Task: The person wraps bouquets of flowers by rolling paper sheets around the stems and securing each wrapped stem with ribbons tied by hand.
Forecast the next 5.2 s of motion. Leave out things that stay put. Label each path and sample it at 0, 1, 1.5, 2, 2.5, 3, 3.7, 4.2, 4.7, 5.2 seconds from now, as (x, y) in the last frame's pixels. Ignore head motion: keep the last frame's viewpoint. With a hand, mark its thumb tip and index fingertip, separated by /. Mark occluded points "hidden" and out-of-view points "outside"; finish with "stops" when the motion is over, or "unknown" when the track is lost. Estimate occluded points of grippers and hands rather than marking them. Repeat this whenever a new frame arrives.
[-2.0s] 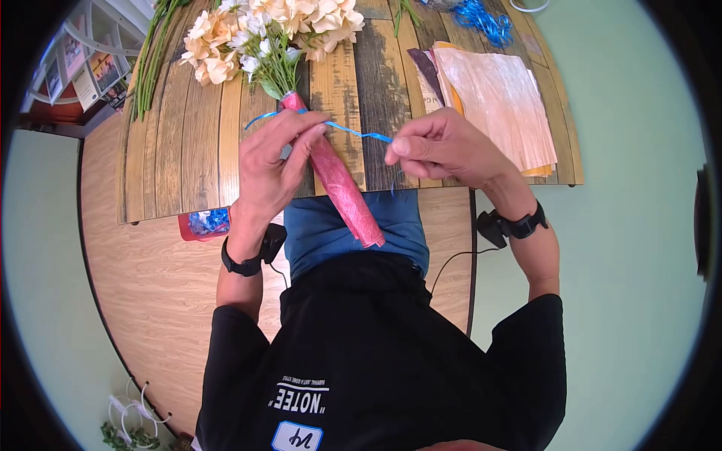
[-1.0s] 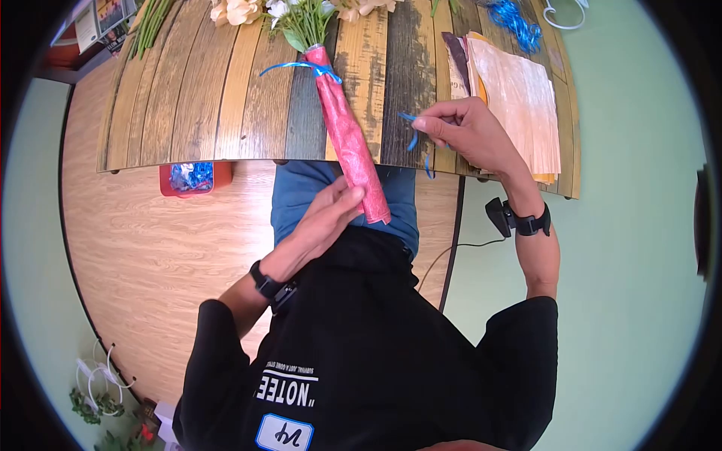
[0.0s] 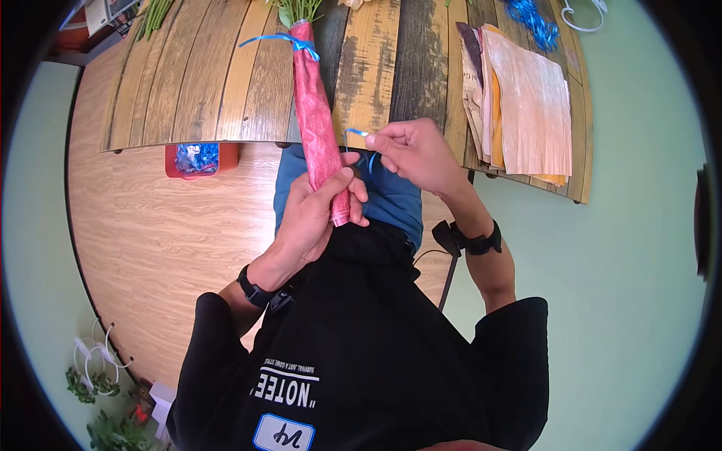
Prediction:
flower bouquet wrapped in pink paper: (311, 96) (325, 104) (321, 106) (316, 108) (310, 110) stops
blue ribbon strip: (363, 135) (320, 176) (311, 164) (312, 179) (328, 181) (346, 185) (314, 188) (329, 185) (332, 195) (347, 187)
left hand: (345, 165)/(360, 160) (298, 186)/(293, 172) (316, 172)/(325, 166) (309, 189)/(310, 189) (318, 180)/(309, 178) (325, 182)/(313, 178) (292, 171)/(317, 177) (317, 163)/(341, 177) (322, 163)/(343, 170) (327, 164)/(340, 182)
right hand: (368, 139)/(369, 152) (327, 161)/(326, 175) (320, 160)/(323, 177) (321, 160)/(324, 178) (320, 160)/(318, 176) (327, 182)/(321, 153) (326, 186)/(319, 172) (339, 184)/(328, 176) (333, 186)/(337, 189) (343, 189)/(345, 188)

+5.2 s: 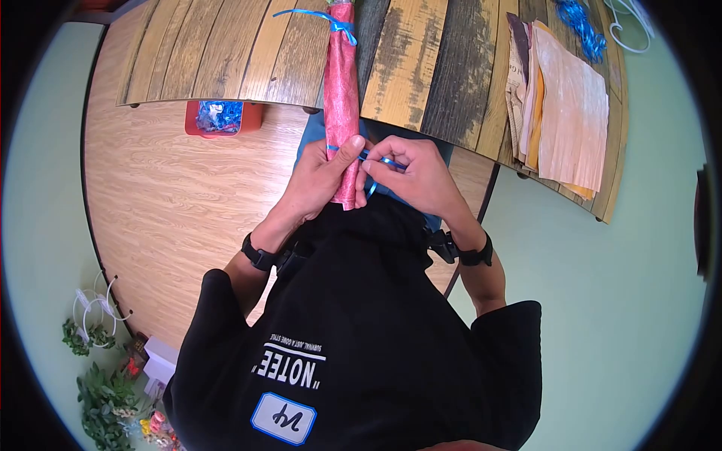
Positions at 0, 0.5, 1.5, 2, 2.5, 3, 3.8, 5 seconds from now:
flower bouquet wrapped in pink paper: (342, 79) (341, 78) (337, 81) (344, 76) (342, 69) (341, 46) (343, 82) (341, 60)
blue ribbon strip: (375, 163) (376, 163) (367, 148) (353, 151) (338, 153) (324, 156) (341, 147) (235, 150)
left hand: (357, 136)/(368, 157) (360, 138)/(370, 160) (361, 146)/(364, 165) (357, 156)/(360, 176) (353, 155)/(356, 177) (358, 147)/(366, 172) (359, 149)/(361, 180) (350, 152)/(349, 190)
right hand: (370, 165)/(373, 165) (371, 167)/(373, 165) (378, 144)/(387, 156) (311, 158)/(323, 165) (275, 159)/(296, 159) (232, 138)/(252, 138) (352, 193)/(357, 161) (159, 158)/(177, 154)

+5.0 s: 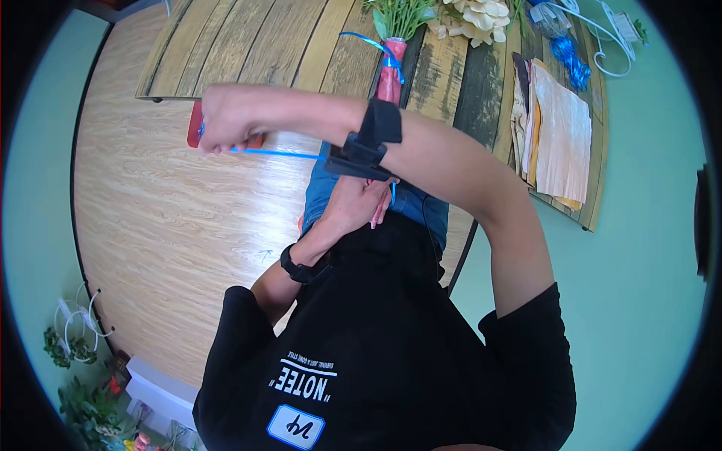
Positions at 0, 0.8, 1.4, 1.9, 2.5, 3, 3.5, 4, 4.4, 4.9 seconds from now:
flower bouquet wrapped in pink paper: (389, 85) (398, 107) (412, 107) (413, 104) (412, 107) (408, 110) (409, 112) (408, 111) (393, 110) (376, 109)
blue ribbon strip: (288, 154) (375, 182) (378, 161) (383, 161) (381, 180) (377, 184) (379, 185) (378, 184) (364, 184) (375, 173)
left hand: (392, 167)/(388, 201) (402, 178)/(402, 211) (417, 179)/(419, 213) (415, 178)/(420, 214) (417, 178)/(419, 212) (413, 181)/(413, 215) (411, 185)/(414, 218) (411, 183)/(410, 214) (395, 179)/(390, 211) (376, 174)/(369, 201)
right hand: (202, 152)/(223, 151) (416, 186)/(404, 180) (368, 168)/(336, 153) (411, 178)/(380, 167) (370, 173)/(348, 172) (358, 179)/(344, 172) (354, 179)/(331, 180) (359, 180)/(344, 176) (377, 181)/(369, 173) (387, 179)/(380, 182)

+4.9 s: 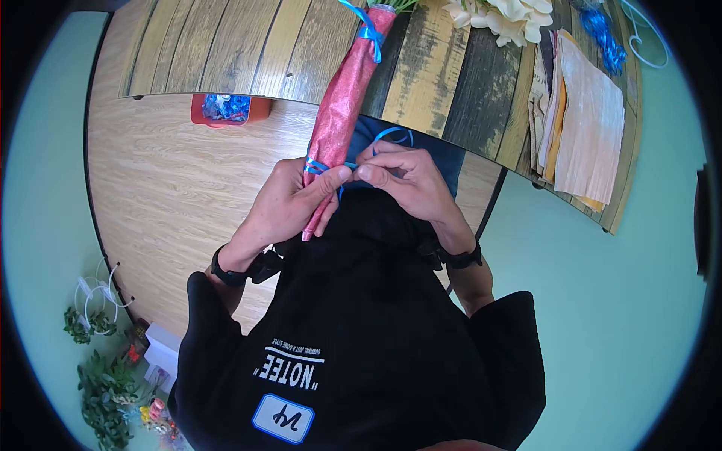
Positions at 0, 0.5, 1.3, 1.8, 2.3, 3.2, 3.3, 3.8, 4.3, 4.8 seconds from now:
flower bouquet wrapped in pink paper: (346, 90) (357, 87) (374, 91) (385, 75) (392, 72) (392, 79) (392, 76) (396, 55) (392, 66) (392, 86)
blue ribbon strip: (347, 166) (365, 175) (346, 165) (199, 119) (324, 189) (314, 185) (307, 186) (309, 146) (313, 166) (323, 160)
left hand: (344, 169)/(341, 197) (355, 171)/(345, 191) (360, 177)/(356, 180) (363, 160)/(359, 197) (378, 169)/(375, 193) (375, 179)/(371, 199) (375, 175)/(372, 195) (376, 172)/(370, 195) (380, 174)/(376, 196) (374, 176)/(354, 195)
right hand: (361, 174)/(357, 174) (379, 185)/(371, 189) (343, 187)/(348, 198) (243, 149)/(263, 137) (234, 104)/(227, 88) (323, 171)/(328, 166) (310, 168)/(317, 161) (276, 148)/(283, 135) (272, 175)/(274, 163) (271, 146)/(280, 137)

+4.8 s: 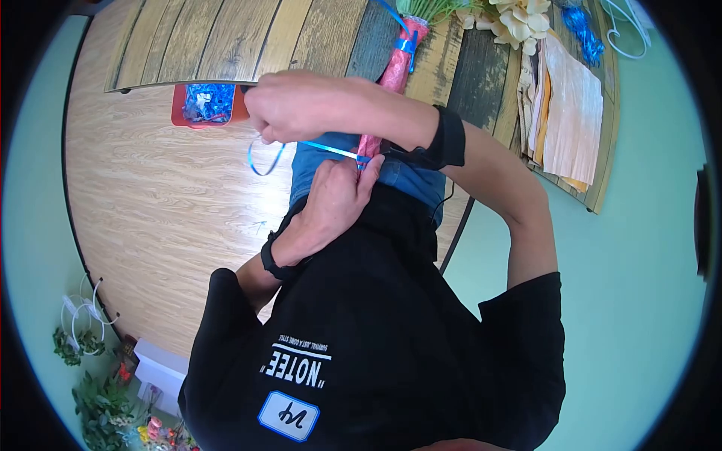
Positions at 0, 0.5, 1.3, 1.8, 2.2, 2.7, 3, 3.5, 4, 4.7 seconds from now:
flower bouquet wrapped in pink paper: (394, 76) (364, 79) (352, 82) (360, 80) (370, 58) (371, 89) (393, 103) (410, 109) stops
blue ribbon strip: (327, 148) (324, 157) (325, 166) (327, 170) (331, 171) (334, 174) (343, 189) (344, 188) (346, 186) (348, 179)
left hand: (379, 162)/(357, 183) (349, 163)/(332, 153) (344, 163)/(329, 169) (355, 172)/(341, 194) (357, 167)/(346, 184) (367, 173)/(361, 186) (382, 194)/(370, 209) (387, 198)/(380, 213) (389, 195)/(382, 206) (387, 195)/(371, 215)
right hand: (274, 134)/(283, 125) (260, 124)/(260, 123) (269, 129)/(269, 129) (283, 128)/(283, 124) (305, 102)/(301, 88) (358, 140)/(343, 139) (295, 187)/(267, 211) (315, 170)/(299, 200) (321, 167)/(299, 189) (326, 166)/(326, 166)

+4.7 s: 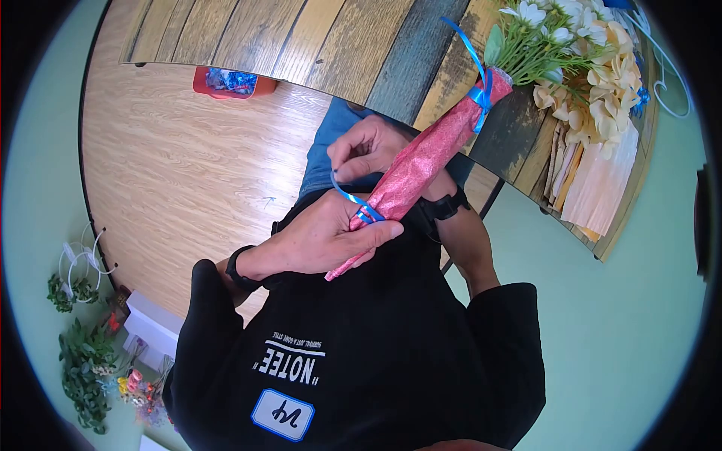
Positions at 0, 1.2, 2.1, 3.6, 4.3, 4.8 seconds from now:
blue ribbon strip: (359, 203) (369, 211) (370, 216) (365, 215) (366, 215) (359, 208)
left hand: (395, 232)/(375, 247) (396, 231)/(393, 224) (397, 239)/(381, 255) stops
right hand: (338, 183)/(338, 180) (374, 210)/(348, 210) (380, 209)/(366, 199) (370, 197)/(359, 191) (384, 185)/(373, 188) (347, 188)/(336, 181)

